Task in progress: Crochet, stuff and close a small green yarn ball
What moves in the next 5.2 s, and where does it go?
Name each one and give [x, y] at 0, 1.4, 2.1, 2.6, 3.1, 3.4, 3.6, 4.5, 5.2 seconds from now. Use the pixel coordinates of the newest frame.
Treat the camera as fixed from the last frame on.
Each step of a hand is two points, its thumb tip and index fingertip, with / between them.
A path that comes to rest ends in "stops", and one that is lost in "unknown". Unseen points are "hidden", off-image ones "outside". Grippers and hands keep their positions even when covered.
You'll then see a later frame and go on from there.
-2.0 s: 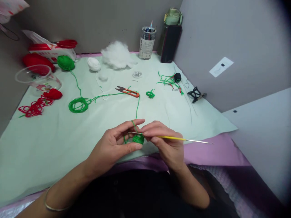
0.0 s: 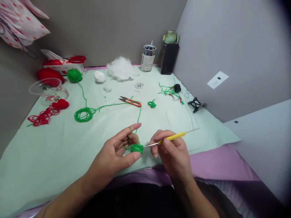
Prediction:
yellow-handled crochet hook: [172, 137] [175, 138] [168, 136] [171, 137] [177, 173] [167, 188] [178, 171] [178, 175] [168, 161]
left hand: [143, 150]/[140, 125] [137, 146]/[147, 131] [146, 154]/[146, 130] [144, 154]/[147, 133] [143, 150]/[144, 131] [137, 144]/[137, 126] [139, 147]/[136, 124] [143, 148]/[143, 130] [144, 148]/[139, 124]
right hand: [160, 140]/[153, 142] [165, 137]/[160, 139] [158, 138]/[153, 140] [160, 141]/[153, 143] [149, 156]/[141, 153] [143, 162]/[138, 158] [153, 159]/[145, 152] [151, 158]/[147, 152] [148, 149]/[143, 143]

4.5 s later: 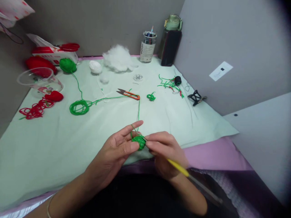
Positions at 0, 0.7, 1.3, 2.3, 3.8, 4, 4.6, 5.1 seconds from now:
small green crocheted ball: [139, 142] [138, 138] [133, 140] [136, 144] [140, 143] [139, 142] [139, 140] [140, 139]
yellow-handled crochet hook: [177, 167] [167, 152] [181, 138] [169, 129] [180, 133] [183, 142] [168, 184] [173, 183]
left hand: [141, 140]/[141, 122] [143, 140]/[138, 116] [136, 141]/[142, 124] [143, 146]/[144, 124] [141, 145]/[140, 122] [140, 144]/[141, 123] [143, 141]/[141, 121] [142, 141]/[139, 120]
right hand: [149, 149]/[145, 144] [146, 141]/[141, 135] [164, 136]/[158, 135] [158, 133]/[152, 135] [163, 135]/[153, 137] [159, 141]/[148, 142] [145, 151]/[138, 149] [147, 152]/[141, 146]

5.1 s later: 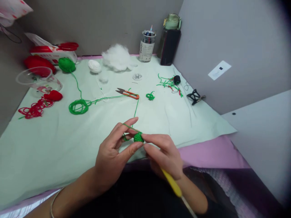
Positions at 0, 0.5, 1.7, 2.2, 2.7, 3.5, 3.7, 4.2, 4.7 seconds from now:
small green crocheted ball: [139, 138] [139, 139] [140, 142] [135, 139] [132, 145] [133, 145] [132, 145] [140, 141] [138, 142]
yellow-handled crochet hook: [170, 180] [181, 171] [182, 161] [179, 137] [174, 136] [172, 132] [171, 131] [170, 141] [171, 135]
left hand: [141, 140]/[138, 119] [142, 141]/[138, 118] [143, 143]/[144, 121] [138, 141]/[139, 119] [135, 132]/[144, 123] [137, 131]/[143, 121] [136, 130]/[144, 123] [143, 145]/[139, 117] [145, 146]/[136, 113]
right hand: [145, 150]/[139, 145] [151, 151]/[144, 145] [159, 149]/[151, 143] [164, 138]/[158, 137] [160, 138]/[153, 137] [158, 134]/[153, 133] [159, 133]/[153, 133] [152, 139]/[146, 137] [155, 136]/[149, 136]

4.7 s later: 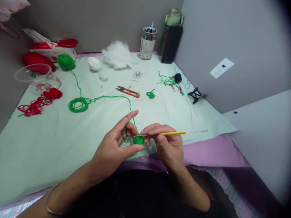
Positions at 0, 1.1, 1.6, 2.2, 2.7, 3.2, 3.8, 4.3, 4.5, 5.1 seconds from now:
small green crocheted ball: [139, 140] [140, 139] [138, 139] [140, 140] [139, 141] [135, 140] [135, 141] [140, 143] [136, 140] [145, 142]
yellow-handled crochet hook: [172, 133] [175, 134] [178, 134] [175, 139] [172, 139] [173, 140] [178, 153] [178, 158] [183, 145] [174, 144]
left hand: [146, 144]/[136, 111] [140, 138]/[142, 126] [137, 135]/[138, 132] [141, 140]/[142, 132] [145, 145]/[134, 111] [144, 143]/[128, 107] [143, 144]/[133, 111] [143, 143]/[143, 119] [142, 142]/[140, 117] [146, 140]/[148, 124]
right hand: [156, 134]/[150, 134] [157, 130]/[151, 129] [161, 131]/[155, 131] [156, 136]/[149, 134] [154, 138]/[147, 137] [158, 138]/[152, 138] [155, 148]/[144, 143] [150, 149]/[145, 140] [161, 141]/[155, 137] [153, 135]/[147, 133]

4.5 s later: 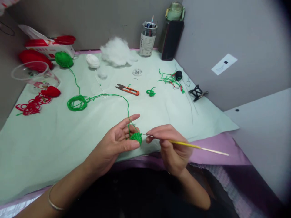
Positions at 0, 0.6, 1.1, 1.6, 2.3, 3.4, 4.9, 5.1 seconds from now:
small green crocheted ball: [136, 139] [145, 141] [142, 139] [141, 137] [137, 141] [135, 139] [140, 145] [137, 143]
yellow-handled crochet hook: [184, 144] [175, 143] [173, 151] [171, 135] [157, 155] [175, 126] [163, 153] [176, 127]
left hand: [142, 141]/[140, 115] [146, 139]/[148, 122] [142, 130]/[145, 118] [144, 133]/[143, 117] [141, 127]/[140, 115] stops
right hand: [161, 139]/[155, 135] [153, 133]/[147, 132] [152, 137]/[146, 131] [149, 133]/[143, 129] [142, 137]/[136, 132] [160, 124]/[154, 123] [146, 135]/[141, 128] [163, 124]/[156, 124]

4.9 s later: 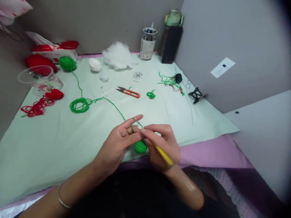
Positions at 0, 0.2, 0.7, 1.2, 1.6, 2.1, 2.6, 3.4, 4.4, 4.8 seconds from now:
small green crocheted ball: [140, 147] [137, 144] [132, 145] [140, 139] [132, 140] [105, 112] [73, 77] [86, 84] [94, 92] [89, 90]
yellow-handled crochet hook: [163, 154] [176, 128] [176, 126] [167, 120] [147, 151] [159, 123] [83, 42] [100, 59] [111, 71] [107, 69]
orange thread snips: [129, 92] [129, 92] [129, 92] [129, 92] [129, 92] [129, 92] [125, 90] [117, 90] [113, 106] [116, 112]
left hand: [144, 130]/[142, 114] [143, 128]/[141, 115] [139, 129]/[141, 116] [141, 127]/[141, 114] [141, 124]/[139, 109] [140, 124]/[137, 125] [67, 53]/[64, 56] [82, 64]/[83, 67] [90, 71]/[90, 75] [85, 71]/[84, 75]
right hand: [146, 136]/[141, 130] [163, 126]/[156, 126] [164, 124]/[160, 124] [157, 118]/[151, 119] [141, 133]/[132, 126] [143, 120]/[137, 122] [128, 92]/[128, 92] [114, 92]/[119, 96] [112, 109]/[116, 112] [116, 117]/[115, 109]

